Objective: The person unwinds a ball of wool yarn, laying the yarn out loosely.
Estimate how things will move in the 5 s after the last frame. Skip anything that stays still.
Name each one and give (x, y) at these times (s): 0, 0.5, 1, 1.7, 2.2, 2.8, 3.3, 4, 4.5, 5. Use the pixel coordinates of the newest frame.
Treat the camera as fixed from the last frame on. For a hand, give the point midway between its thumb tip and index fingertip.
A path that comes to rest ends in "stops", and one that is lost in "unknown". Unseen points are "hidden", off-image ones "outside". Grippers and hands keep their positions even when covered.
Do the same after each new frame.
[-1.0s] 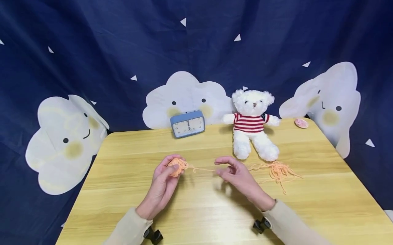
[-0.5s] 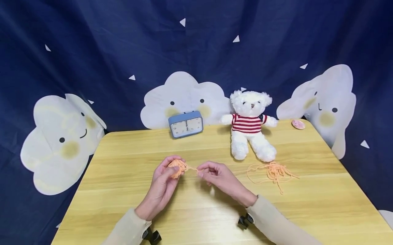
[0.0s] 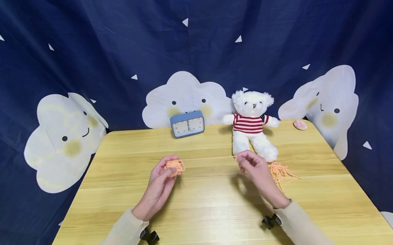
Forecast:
ball of peach wool yarn: (175, 167) (175, 167) (174, 166) (174, 177) (172, 166) (175, 166) (182, 167) (182, 168) (180, 173) (178, 168)
left hand: (176, 165) (177, 164) (171, 164) (176, 164) (174, 166) (177, 162) (183, 166) (185, 166) (183, 166) (180, 165)
right hand: (236, 161) (260, 154) (272, 154) (280, 155) (300, 154) (290, 170) (290, 163) (215, 169) (222, 166) (251, 153)

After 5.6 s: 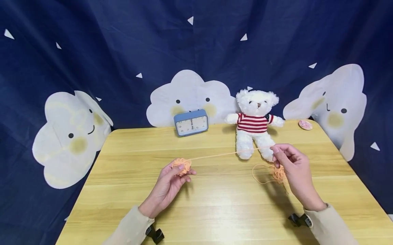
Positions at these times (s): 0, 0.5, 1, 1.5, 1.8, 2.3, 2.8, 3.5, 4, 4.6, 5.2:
ball of peach wool yarn: (182, 166) (179, 165) (179, 166) (181, 166) (183, 167) (186, 169) (185, 170) (185, 170) (179, 170) (173, 168) (175, 166)
left hand: (184, 163) (179, 163) (179, 162) (181, 163) (184, 165) (187, 167) (185, 168) (182, 167) (179, 166) (173, 164) (173, 161)
right hand: (273, 149) (292, 151) (299, 163) (293, 166) (283, 160) (222, 164) (219, 166) (248, 157) (269, 149) (304, 156) (292, 166)

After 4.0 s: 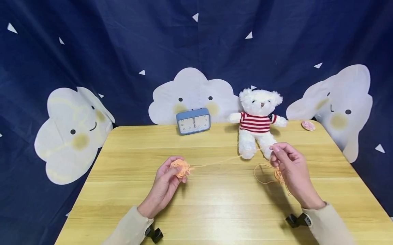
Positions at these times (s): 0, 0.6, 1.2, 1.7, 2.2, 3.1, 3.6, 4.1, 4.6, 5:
left hand: (181, 164) (175, 162) (175, 159) (177, 158) (178, 159) (177, 159) (176, 159) (174, 158) (177, 159) (180, 158)
right hand: (272, 149) (307, 157) (295, 167) (252, 162) (215, 172) (265, 157) (298, 162) (312, 162) (302, 170) (295, 162)

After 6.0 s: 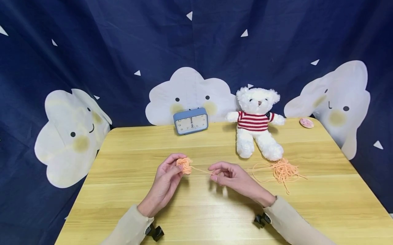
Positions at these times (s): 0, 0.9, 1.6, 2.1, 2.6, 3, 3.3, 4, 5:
ball of peach wool yarn: (184, 165) (179, 165) (178, 166) (184, 167) (177, 165) (179, 162) (181, 162) (183, 162) (174, 164)
left hand: (183, 162) (177, 161) (175, 161) (180, 164) (174, 161) (176, 159) (178, 159) (180, 158) (174, 160)
right hand: (210, 175) (249, 164) (290, 165) (303, 159) (315, 162) (301, 168) (283, 162) (209, 177) (244, 168)

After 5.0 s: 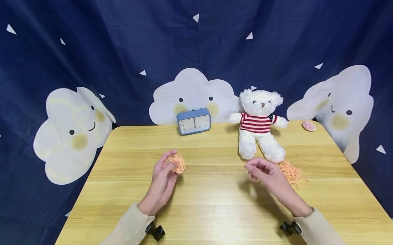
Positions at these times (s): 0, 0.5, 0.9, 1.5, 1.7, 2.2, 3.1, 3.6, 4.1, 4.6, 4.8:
ball of peach wool yarn: (177, 163) (179, 166) (174, 164) (176, 164) (177, 165) (183, 166) (188, 166) (185, 167) (181, 166) (176, 164) (174, 164)
left hand: (177, 159) (176, 160) (176, 159) (174, 161) (175, 160) (181, 160) (187, 165) (184, 164) (179, 163) (176, 161) (175, 161)
right hand: (246, 169) (275, 164) (295, 161) (317, 157) (319, 161) (299, 165) (208, 174) (219, 170) (259, 159) (285, 158) (293, 158)

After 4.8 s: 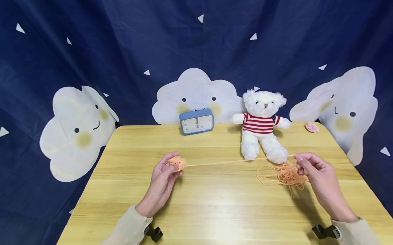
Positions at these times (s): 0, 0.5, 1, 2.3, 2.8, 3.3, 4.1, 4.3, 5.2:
right hand: (296, 159) (318, 160) (304, 169) (219, 172) (256, 169) (288, 166) (311, 171) (306, 171) (240, 165)

